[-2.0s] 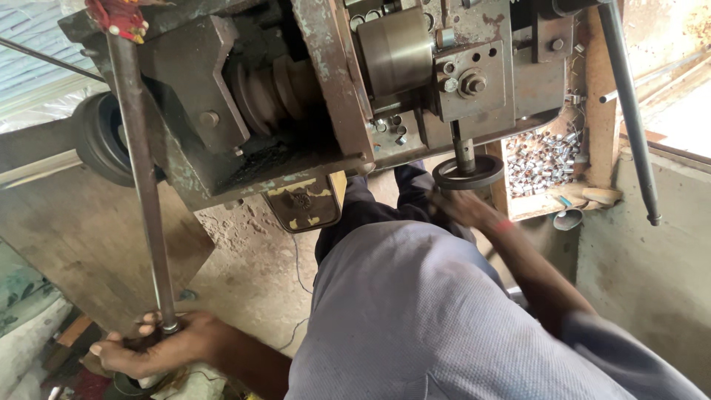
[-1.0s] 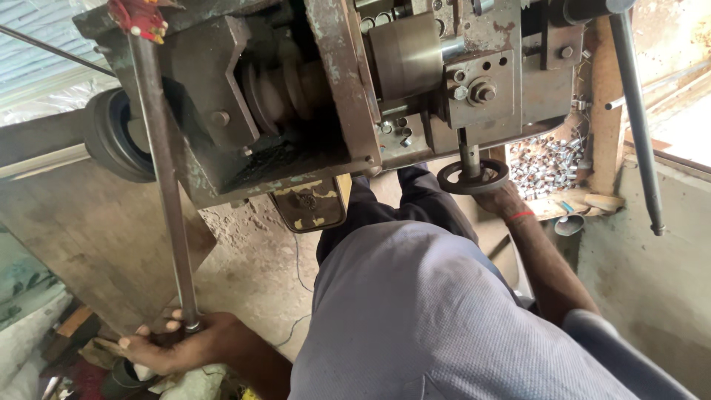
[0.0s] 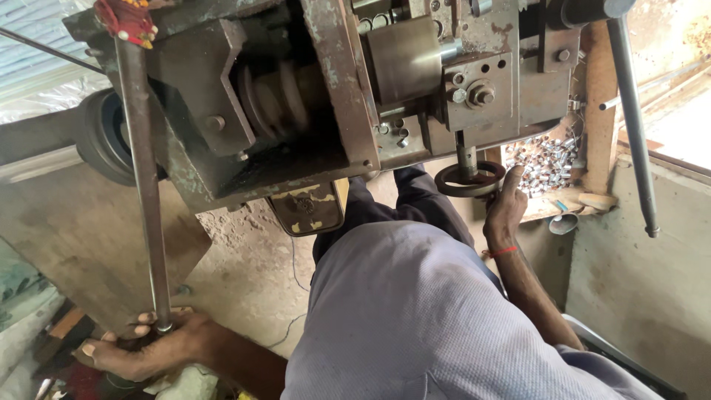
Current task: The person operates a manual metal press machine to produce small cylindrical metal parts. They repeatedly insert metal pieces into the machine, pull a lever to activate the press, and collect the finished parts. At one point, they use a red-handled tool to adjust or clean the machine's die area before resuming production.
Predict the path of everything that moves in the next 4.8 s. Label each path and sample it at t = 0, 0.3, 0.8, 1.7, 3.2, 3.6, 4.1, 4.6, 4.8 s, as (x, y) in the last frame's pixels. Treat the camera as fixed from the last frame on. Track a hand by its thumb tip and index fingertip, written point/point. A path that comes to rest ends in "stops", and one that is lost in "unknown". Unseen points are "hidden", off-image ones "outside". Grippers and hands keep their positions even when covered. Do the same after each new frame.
long steel lever with knob: (147, 183) (147, 185) (152, 184) (147, 188) (226, 143) (215, 143) (212, 112) (213, 104) (192, 165)
small metal ring: hidden hidden hidden hidden hidden hidden (515, 32) (501, 70) (489, 126)
left hand: (95, 350)/(106, 339) (84, 352)/(109, 340) (143, 325)/(107, 351) (105, 355)/(120, 340) (256, 292)/(248, 272) (251, 290)/(242, 269) (240, 264)/(229, 242) (240, 252)/(228, 235) (229, 298)/(216, 286)
right hand: (523, 168)/(483, 175) (526, 170)/(489, 194) (521, 171)/(491, 176) (480, 198)/(464, 207) (482, 8)/outside (482, 23)/(489, 22) (537, 25)/(516, 36) (500, 80)/(505, 71) (502, 151)/(485, 120)

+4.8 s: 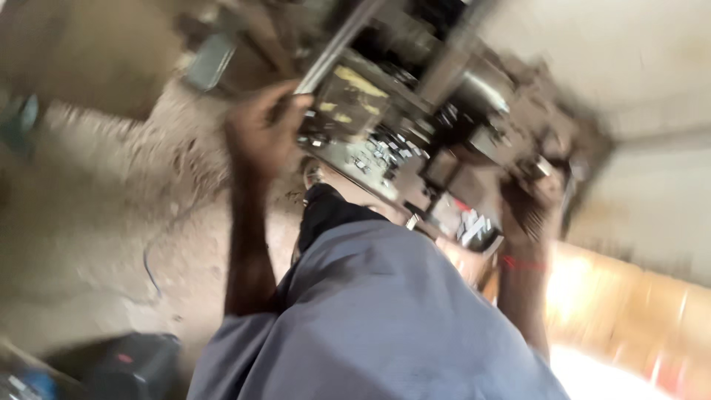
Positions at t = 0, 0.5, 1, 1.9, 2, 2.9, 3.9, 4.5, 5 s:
long steel lever with knob: (353, 24) (443, 114) stops
small metal ring: (541, 168) (503, 235) (488, 229) (461, 218) (457, 215) (520, 227) (522, 220) (522, 223) (527, 229)
orange-red plastic handle: (461, 207) hidden hidden hidden hidden (528, 280) (513, 242) (511, 242) (502, 240)
left hand: (299, 103)/(297, 87) (504, 265)/(524, 211) (526, 263)/(559, 253) (462, 217)/(460, 211) (456, 212)/(456, 208) (508, 231)/(524, 214) (515, 228)/(527, 207) (506, 221)/(535, 211) (528, 246)/(548, 207)
right hand: (539, 185)/(537, 166) (517, 249)/(500, 235) (523, 263)/(512, 261) (514, 202)/(515, 199) (510, 206)/(510, 202) (529, 285)/(553, 295) (527, 250)/(541, 233) (525, 250)/(544, 234) (513, 251)/(526, 232)

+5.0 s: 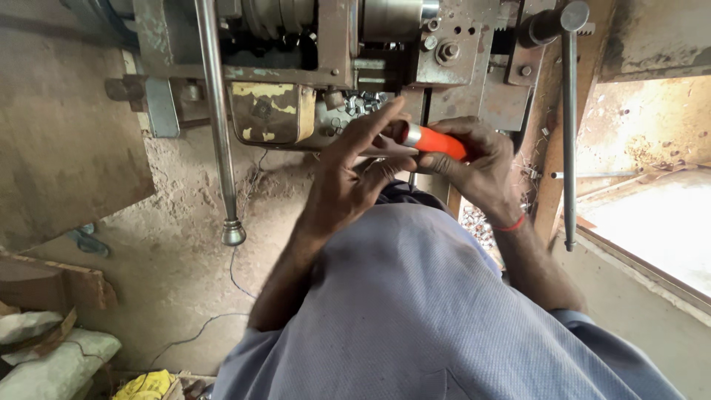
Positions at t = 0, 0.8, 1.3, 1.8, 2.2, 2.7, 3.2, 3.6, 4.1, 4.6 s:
small metal ring: (411, 136) (376, 123) (397, 136) (394, 136) (395, 144) (389, 141) (389, 148) (405, 154) (421, 164) (421, 163)
orange-red plastic handle: (438, 143) (444, 137) (436, 149) (437, 152) (435, 158) (428, 158) (429, 160) (416, 157) (412, 169) (415, 165)
left hand: (406, 163)/(398, 106) (382, 136)/(377, 109) (405, 154)/(386, 90) (398, 153)/(400, 121) (401, 161)/(404, 130) (401, 157)/(367, 81) (399, 161)/(362, 86) (416, 174)/(376, 95) (425, 183)/(387, 110) (424, 185)/(422, 164)
right hand: (423, 164)/(431, 131) (434, 149)/(443, 123) (433, 166)/(435, 141) (434, 167)/(433, 141) (423, 170)/(432, 145) (414, 170)/(427, 145) (419, 173)/(428, 150) (408, 171)/(414, 147) (396, 169)/(408, 155) (396, 178)/(406, 154)

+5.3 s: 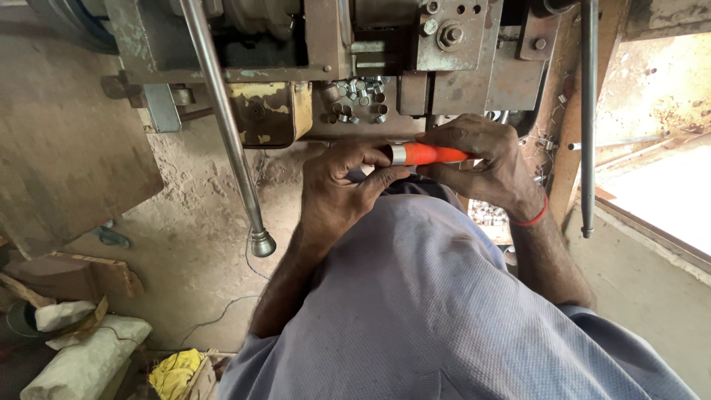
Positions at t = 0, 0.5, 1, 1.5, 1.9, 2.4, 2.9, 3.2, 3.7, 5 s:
small metal ring: (398, 154) (399, 154) (394, 149) (393, 152) (395, 164) (389, 170) (398, 168) (394, 169) (399, 163) (402, 166)
orange-red plastic handle: (439, 154) (440, 154) (435, 157) (436, 159) (437, 165) (454, 162) (460, 187) (448, 186) (467, 161) (470, 165)
left hand: (406, 173)/(387, 163) (404, 176)/(392, 163) (400, 166)/(390, 161) (397, 168)/(384, 161) (408, 180)/(405, 147) (400, 181)/(398, 170) (408, 182)/(408, 151) (403, 184)/(400, 158) (400, 178)/(391, 165) (401, 187)/(395, 175)
right hand: (424, 172)/(424, 144) (427, 165)/(428, 139) (423, 168)/(428, 140) (422, 174)/(430, 143) (422, 182)/(427, 147) (446, 179)/(449, 153) (416, 193)/(442, 183) (415, 187)/(436, 182) (413, 178)/(445, 171) (412, 177)/(444, 171)

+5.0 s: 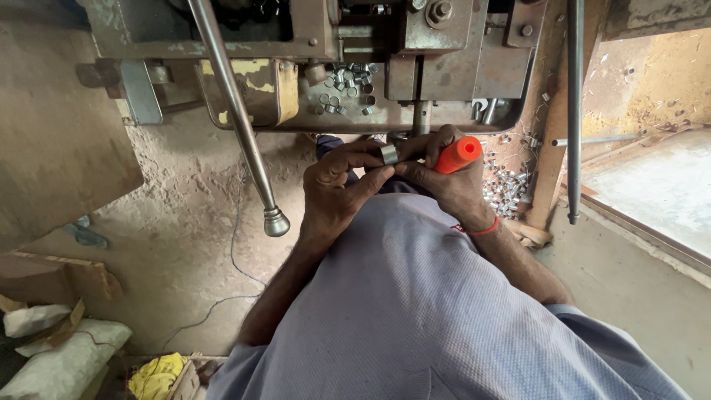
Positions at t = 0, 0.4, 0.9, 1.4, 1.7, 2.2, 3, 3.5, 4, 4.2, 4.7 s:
long steel lever with knob: (223, 73) (223, 73) (223, 73) (223, 73) (223, 73) (212, 10) (117, 34) outside (43, 20) (46, 23) outside
black handwheel: (418, 138) (418, 138) (418, 138) (418, 138) (418, 138) (418, 138) (421, 137) (415, 131) (409, 118) (411, 120) (410, 130)
orange-red plastic handle: (458, 154) (455, 153) (461, 153) (460, 108) (476, 101) (470, 100) (458, 102) hidden hidden hidden hidden
left hand: (388, 175)/(382, 163) (389, 174)/(385, 162) (345, 174)/(342, 159) (271, 161)/(268, 159) (202, 193)/(209, 167) (322, 171)/(233, 135) (28, 215)/(76, 201) outside outside outside (70, 150)/(13, 139)
right hand: (399, 166)/(432, 160) (401, 170)/(433, 166) (448, 162)/(461, 149) (444, 113)/(460, 105) (457, 104)/(469, 102) (481, 92)/(492, 86) (444, 153)/(447, 145) (387, 134)/(392, 135) (373, 118)/(378, 107) (375, 118)/(379, 110) (381, 132)/(383, 128)

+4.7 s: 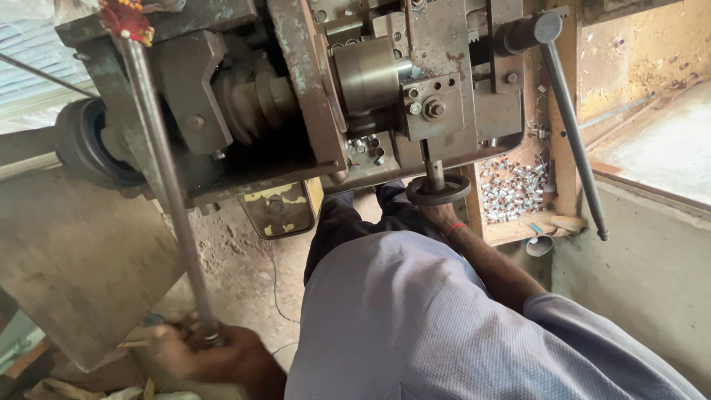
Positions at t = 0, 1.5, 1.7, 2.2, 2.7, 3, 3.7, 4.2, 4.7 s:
long steel lever with knob: (169, 183) (116, 192) (118, 183) (119, 184) (118, 188) (118, 187) (117, 190) (114, 190) (117, 186)
left hand: (197, 321)/(164, 334) (70, 346)/(60, 335) (55, 345)/(54, 333) (65, 351)/(47, 341) (56, 352)/(65, 336) (54, 349)/(56, 335) (58, 347)/(52, 343) (58, 349)/(68, 343) (60, 347)/(51, 341)
right hand: (410, 192)/(410, 188) (398, 195)/(400, 199) (399, 207)/(397, 217) (412, 212)/(409, 213) (409, 203)/(406, 203) (453, 189)/(433, 206) (481, 180)/(458, 209) (479, 175)/(456, 207) (450, 195)/(443, 200)

